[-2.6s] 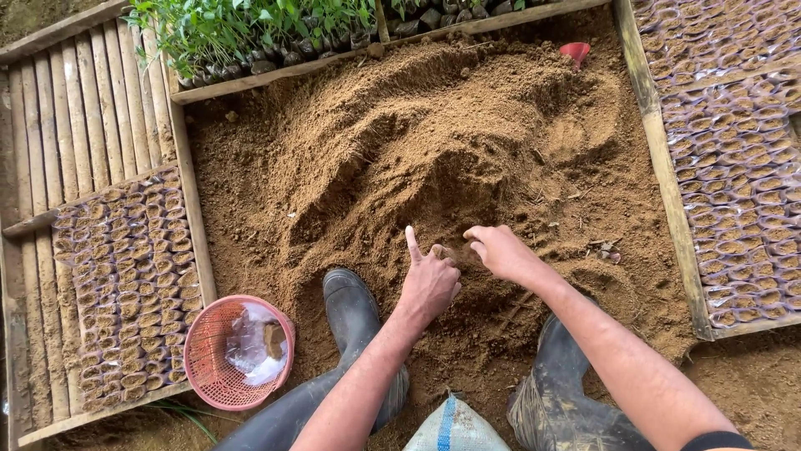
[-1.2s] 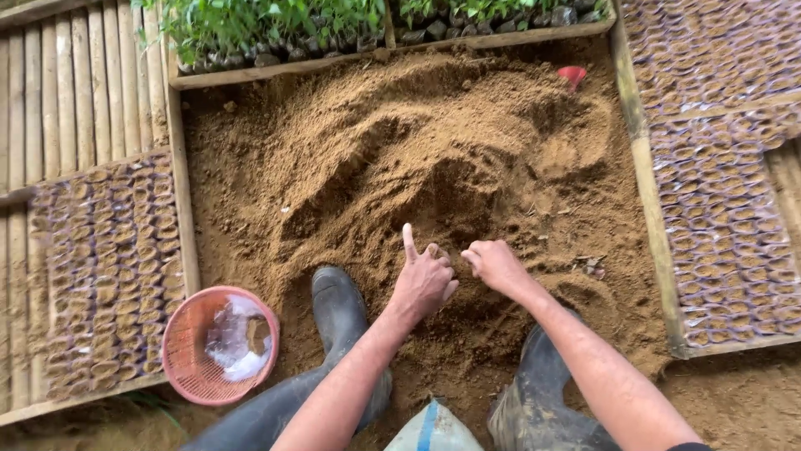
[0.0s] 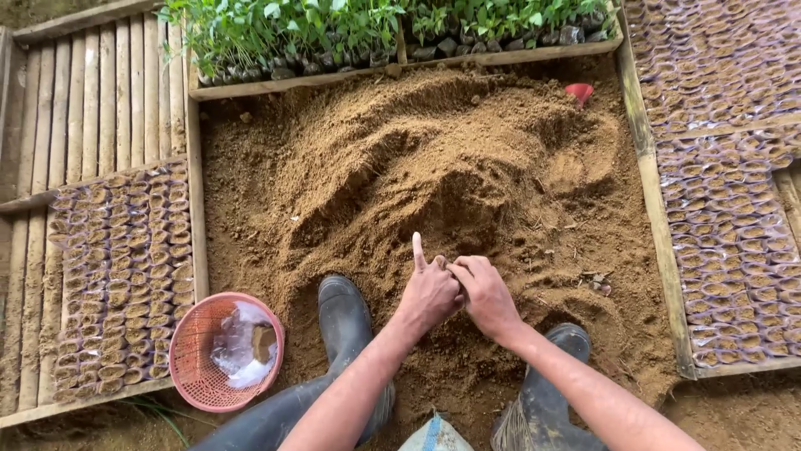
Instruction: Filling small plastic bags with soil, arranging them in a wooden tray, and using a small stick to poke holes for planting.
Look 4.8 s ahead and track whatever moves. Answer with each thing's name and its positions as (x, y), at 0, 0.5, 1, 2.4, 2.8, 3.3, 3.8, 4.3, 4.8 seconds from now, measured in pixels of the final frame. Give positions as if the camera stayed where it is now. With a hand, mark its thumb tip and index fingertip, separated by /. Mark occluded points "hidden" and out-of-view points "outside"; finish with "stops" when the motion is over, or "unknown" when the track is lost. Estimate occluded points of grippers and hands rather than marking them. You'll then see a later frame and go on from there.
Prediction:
right hand: (462, 281)/(452, 268) (465, 293)/(452, 273) (465, 283)/(458, 276) (475, 269)/(463, 260) (482, 277)/(474, 273) (489, 274)/(479, 267) (463, 270)/(452, 264) (479, 290)/(475, 275) (461, 274)/(453, 272)

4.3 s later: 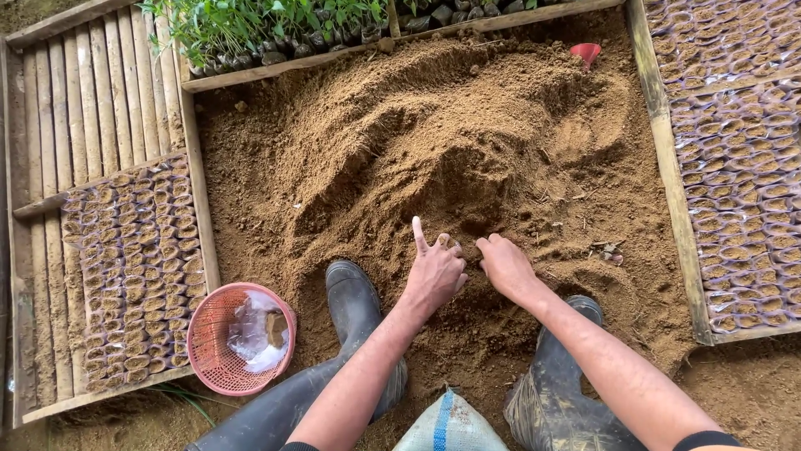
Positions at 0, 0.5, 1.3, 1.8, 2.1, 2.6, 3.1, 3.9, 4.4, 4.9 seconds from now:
small plastic bag of soil: (456, 247) (458, 249) (456, 245) (452, 243) (455, 246) (459, 249) (467, 222) (455, 237) (445, 235) (441, 232)
left hand: (462, 275)/(453, 269) (462, 272)/(453, 265) (458, 273)/(449, 270) (460, 270)/(449, 268) (464, 273)/(448, 268) (465, 272)/(451, 267) (429, 205)/(439, 219) (433, 214)/(465, 220) (428, 214)/(457, 219) (425, 206)/(451, 215)
right hand: (486, 267)/(481, 253) (464, 253)/(456, 251) (467, 244)/(457, 242) (470, 235)/(440, 223) (482, 239)/(452, 232) (473, 252)/(457, 248) (480, 229)/(472, 225) (448, 259)/(456, 238) (437, 262)/(448, 228) (432, 262)/(443, 224)

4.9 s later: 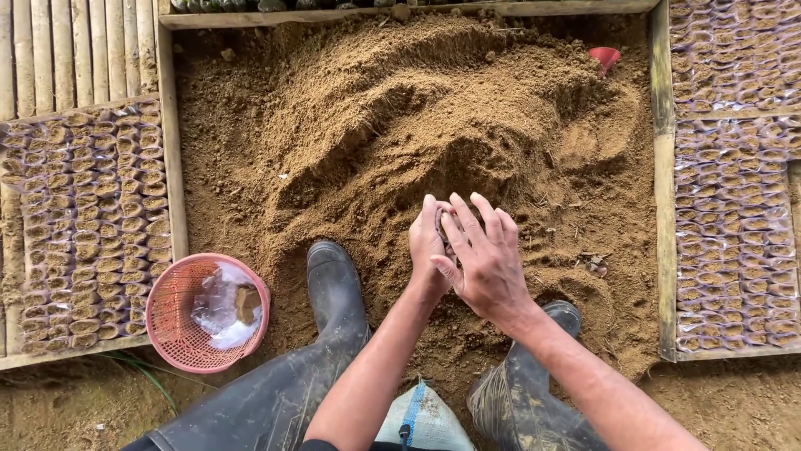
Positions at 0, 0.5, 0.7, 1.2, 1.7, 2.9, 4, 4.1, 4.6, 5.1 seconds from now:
left hand: (430, 197)/(455, 210) (432, 206)/(467, 226) (431, 205)/(466, 221) (429, 205)/(461, 219) (428, 205)/(462, 221) (434, 204)/(464, 218) stops
right hand: (431, 258)/(446, 219) (434, 263)/(451, 224) (446, 258)/(456, 223) (440, 260)/(451, 223) (438, 266)/(452, 231) (437, 266)/(450, 220) (443, 259)/(453, 214) (443, 259)/(454, 215) (458, 249)/(458, 210) (467, 237)/(468, 238)

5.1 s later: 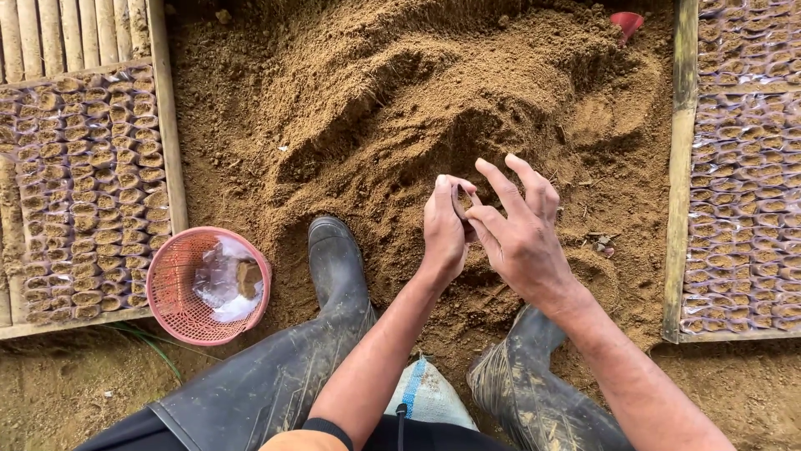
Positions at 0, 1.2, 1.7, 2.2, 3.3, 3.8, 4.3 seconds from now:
right hand: (473, 216)/(474, 216) (489, 230)/(466, 207) (488, 230)/(468, 202) (498, 221)/(475, 182) (469, 233)/(457, 201) stops

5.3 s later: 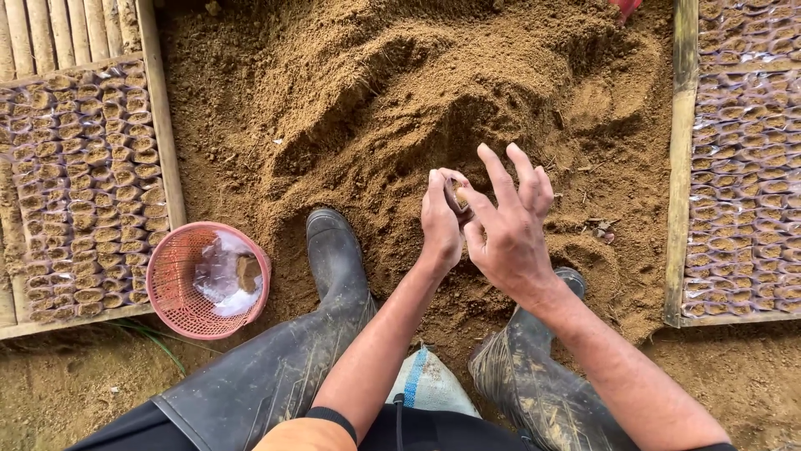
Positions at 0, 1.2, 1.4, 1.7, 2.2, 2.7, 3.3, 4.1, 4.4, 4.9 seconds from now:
right hand: (487, 215)/(464, 195) (480, 217)/(455, 186) (481, 217)/(456, 189) (491, 207)/(461, 171) (474, 205)/(458, 187) (467, 205)/(463, 205) (493, 210)/(462, 192) (498, 212)/(461, 174) (486, 208)/(464, 194) (487, 201)/(469, 190)

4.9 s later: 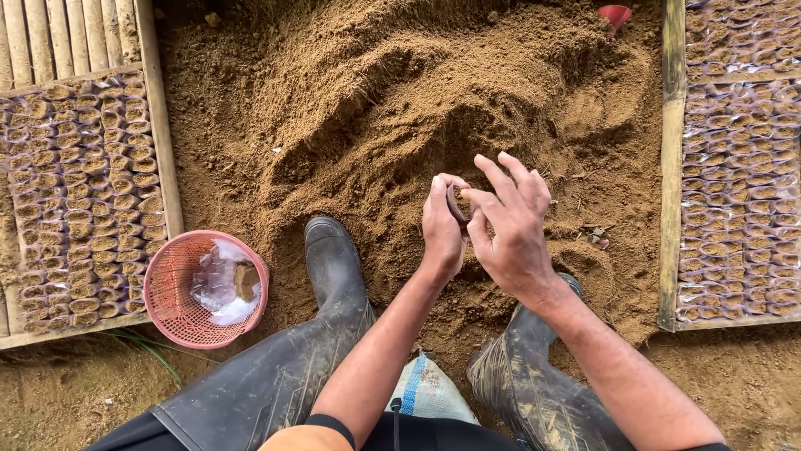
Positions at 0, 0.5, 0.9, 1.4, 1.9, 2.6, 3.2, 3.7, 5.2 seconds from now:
small plastic bag of soil: (459, 204) (466, 210) (468, 211) (468, 211) (423, 194) (422, 193) (418, 192) (414, 192) (429, 198)
left hand: (433, 182)/(461, 190) (446, 186)/(475, 198) (451, 184)/(479, 200) (446, 185)/(476, 201) (403, 174)/(428, 181) (401, 174)/(427, 179) (397, 172)/(423, 178) (396, 172)/(419, 178) (411, 179)/(432, 185)
right hand: (483, 209)/(465, 198) (477, 202)/(473, 199) (477, 206)/(477, 200) (491, 199)/(490, 205) (497, 217)/(491, 224) (487, 210)/(484, 225) (484, 218)/(488, 228) (482, 217)/(484, 224) (491, 186)/(474, 175)

